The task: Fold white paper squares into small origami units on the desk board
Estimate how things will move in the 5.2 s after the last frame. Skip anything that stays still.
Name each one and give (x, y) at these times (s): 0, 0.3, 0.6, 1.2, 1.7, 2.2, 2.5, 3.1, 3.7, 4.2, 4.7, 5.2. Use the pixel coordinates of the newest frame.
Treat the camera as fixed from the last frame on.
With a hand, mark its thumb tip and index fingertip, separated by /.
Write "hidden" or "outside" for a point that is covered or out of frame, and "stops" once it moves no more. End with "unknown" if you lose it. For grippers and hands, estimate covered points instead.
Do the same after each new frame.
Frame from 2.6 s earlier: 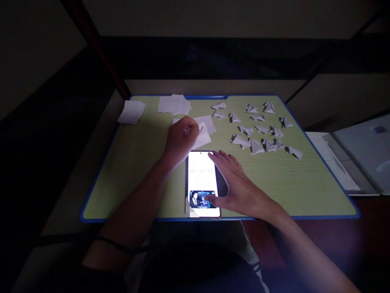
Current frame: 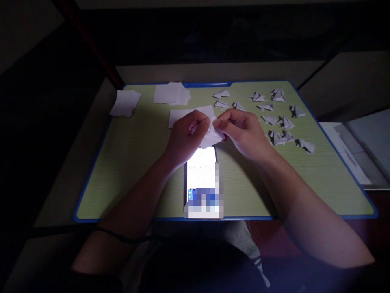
partly folded white paper square: (211, 135) (212, 137) (216, 141) (210, 137) (206, 126) (210, 122) (212, 117) (215, 124) (213, 131) stops
left hand: (206, 123)/(205, 131) (206, 125)/(203, 134) (210, 132)/(207, 137) (208, 121)/(205, 129) (203, 113)/(198, 124) (208, 108)/(203, 124) (214, 117)/(204, 131) (217, 123)/(210, 133) (212, 123)/(206, 131) (211, 122)/(206, 133) (214, 130)/(208, 139) (213, 129)/(207, 138)
right hand: (212, 123)/(218, 130) (213, 123)/(218, 131) (216, 127)/(220, 132) (210, 124)/(216, 134) (212, 125)/(211, 133) (208, 125)/(216, 129) (212, 119)/(221, 127) (217, 115)/(224, 124) (215, 121)/(219, 129) (213, 117)/(221, 131) stops

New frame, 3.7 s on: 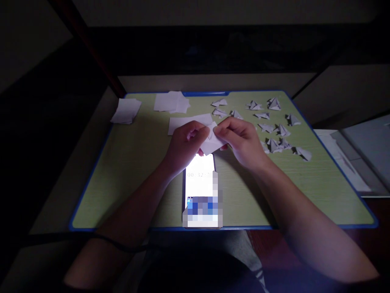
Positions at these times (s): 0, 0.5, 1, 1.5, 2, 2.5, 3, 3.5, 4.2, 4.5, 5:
right hand: (213, 130)/(217, 138) (211, 127)/(219, 139) (213, 125)/(220, 140) (213, 126)/(219, 139) (210, 127)/(218, 140) (208, 132)/(214, 137) (203, 140)/(213, 139) (201, 140)/(213, 142) (202, 142)/(211, 146) stops

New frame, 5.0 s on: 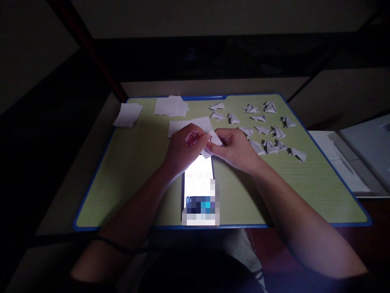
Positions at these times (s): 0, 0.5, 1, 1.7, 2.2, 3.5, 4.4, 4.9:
partly folded white paper square: (211, 142) (210, 143) (211, 144) (211, 147) (211, 150) (212, 150) (212, 144) (211, 145)

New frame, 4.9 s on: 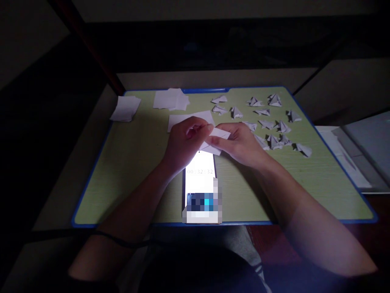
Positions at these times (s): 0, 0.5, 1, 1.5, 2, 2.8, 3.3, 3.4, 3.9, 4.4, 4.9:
partly folded white paper square: (213, 139) (212, 137) (211, 137) (210, 139) (213, 134) (213, 133) (211, 133) (210, 133) (208, 134) stops
left hand: (209, 129)/(208, 135) (209, 127)/(205, 133) (211, 125)/(203, 136) (210, 124)/(199, 137) (210, 123)/(202, 135) (211, 131)/(204, 139) (208, 134)/(204, 141) (209, 133)/(205, 141) (208, 134)/(206, 140) (208, 134)/(205, 141) (208, 134)/(208, 139)
right hand: (203, 143)/(209, 144) (205, 142)/(210, 142) (203, 142)/(213, 142) (203, 143)/(211, 143) (206, 136)/(215, 139) (214, 126)/(218, 132) (212, 127)/(218, 132) (212, 126)/(218, 132) (213, 125)/(217, 136) (211, 128)/(214, 135) (209, 129)/(207, 123)

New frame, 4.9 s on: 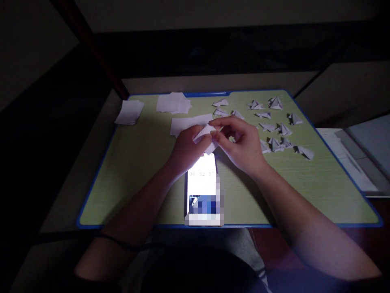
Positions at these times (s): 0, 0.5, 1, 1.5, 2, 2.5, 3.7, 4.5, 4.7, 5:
right hand: (211, 133)/(208, 127) (212, 132)/(207, 127) (214, 132)/(211, 133) (215, 137)/(213, 137) (220, 130)/(219, 122) (216, 132)/(215, 131) (211, 131)/(215, 135) (218, 131)/(214, 134) (218, 133)/(214, 134) (216, 133)/(218, 131)

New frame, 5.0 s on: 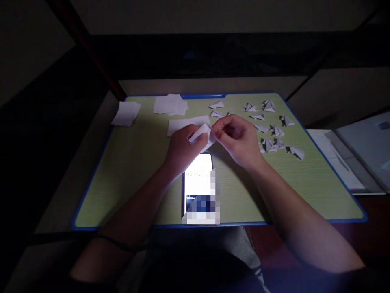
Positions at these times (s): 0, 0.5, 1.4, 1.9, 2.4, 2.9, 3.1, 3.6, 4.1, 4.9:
left hand: (203, 137)/(200, 143) (206, 138)/(205, 141) (207, 141)/(206, 147) (209, 138)/(206, 142) (210, 139)/(208, 142) (211, 143)/(207, 141) (208, 139)/(205, 140) (206, 142)/(206, 144) (208, 143)/(205, 147) (207, 142)/(200, 148)
right hand: (212, 135)/(214, 133) (206, 135)/(209, 134) (210, 133)/(213, 138) (210, 131)/(216, 137) (211, 126)/(215, 135) (215, 135)/(208, 130) (215, 134)/(209, 129) (213, 138)/(208, 136) (210, 136)/(211, 137) (210, 135)/(211, 138)

